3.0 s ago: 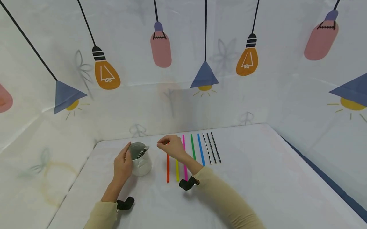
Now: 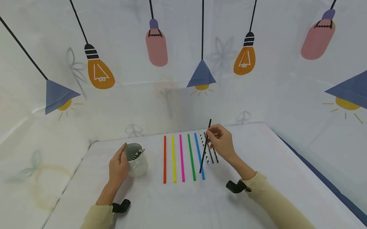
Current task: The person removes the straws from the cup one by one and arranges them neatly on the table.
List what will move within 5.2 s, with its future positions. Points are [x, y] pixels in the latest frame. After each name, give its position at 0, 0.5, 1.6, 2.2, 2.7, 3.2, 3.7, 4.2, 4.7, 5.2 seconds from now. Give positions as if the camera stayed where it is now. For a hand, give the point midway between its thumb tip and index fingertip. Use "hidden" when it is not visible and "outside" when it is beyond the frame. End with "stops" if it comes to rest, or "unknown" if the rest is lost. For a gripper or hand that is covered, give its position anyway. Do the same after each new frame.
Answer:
black straw: [205, 146] [217, 140] [218, 146] stops
right hand: [208, 133] [218, 129] [216, 137] [216, 139] [216, 140] [216, 141] [217, 140] [217, 139] [193, 135] [165, 140]

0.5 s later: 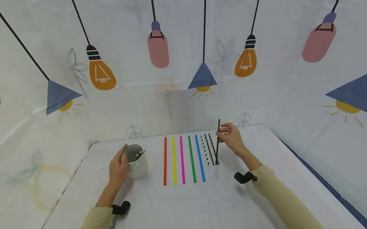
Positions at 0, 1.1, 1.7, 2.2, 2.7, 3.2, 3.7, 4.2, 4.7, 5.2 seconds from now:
black straw: [218, 142] [219, 147] stops
right hand: [219, 130] [217, 139] [217, 141] [217, 141] [217, 142] [217, 142] [217, 141] [194, 137] [166, 142] [147, 151]

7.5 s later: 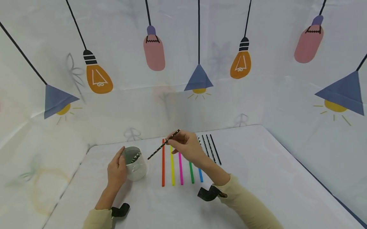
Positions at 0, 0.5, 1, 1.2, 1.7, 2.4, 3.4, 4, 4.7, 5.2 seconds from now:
black straw with pale pattern: [163, 144] [191, 143] [212, 140] [215, 140] [219, 143] [220, 147] stops
right hand: [168, 142] [194, 131] [212, 128] [216, 128] [218, 133] [218, 139] [218, 142] [218, 141] [212, 138] [181, 137]

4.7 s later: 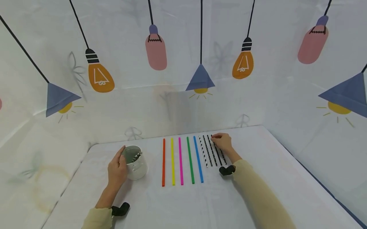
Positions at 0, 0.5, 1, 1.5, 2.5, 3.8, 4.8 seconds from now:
black straw with white dots: hidden hidden hidden hidden [140, 156] [195, 143] [229, 139]
right hand: [213, 139] [182, 137] [151, 145] [139, 155] [136, 159] [198, 131] [228, 129]

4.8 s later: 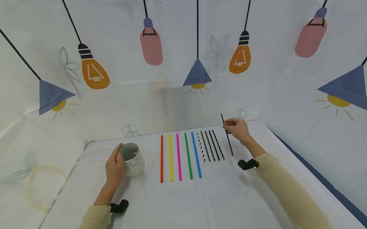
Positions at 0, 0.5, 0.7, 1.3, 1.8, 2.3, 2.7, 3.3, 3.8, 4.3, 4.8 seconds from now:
black straw with white dots: [227, 135] [225, 139] [225, 140] [224, 143] stops
right hand: [225, 124] [223, 130] [223, 132] [222, 136] [222, 137] [221, 137] [221, 137] [221, 137] [217, 133] [184, 132] [150, 146]

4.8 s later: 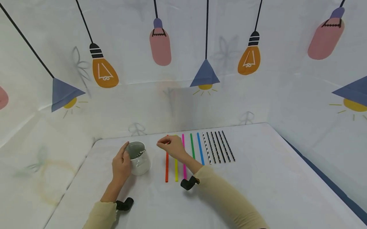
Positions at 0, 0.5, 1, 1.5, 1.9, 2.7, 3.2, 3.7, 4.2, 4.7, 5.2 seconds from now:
black straw with white dots: hidden hidden [144, 152] [145, 152] [156, 147] [203, 149] [229, 142] [237, 143] [238, 145] [237, 146] [235, 146]
right hand: [157, 145] [144, 152] [138, 156] [141, 155] [157, 152] [205, 135] [229, 130] [236, 133] [236, 137] [235, 139] [233, 139]

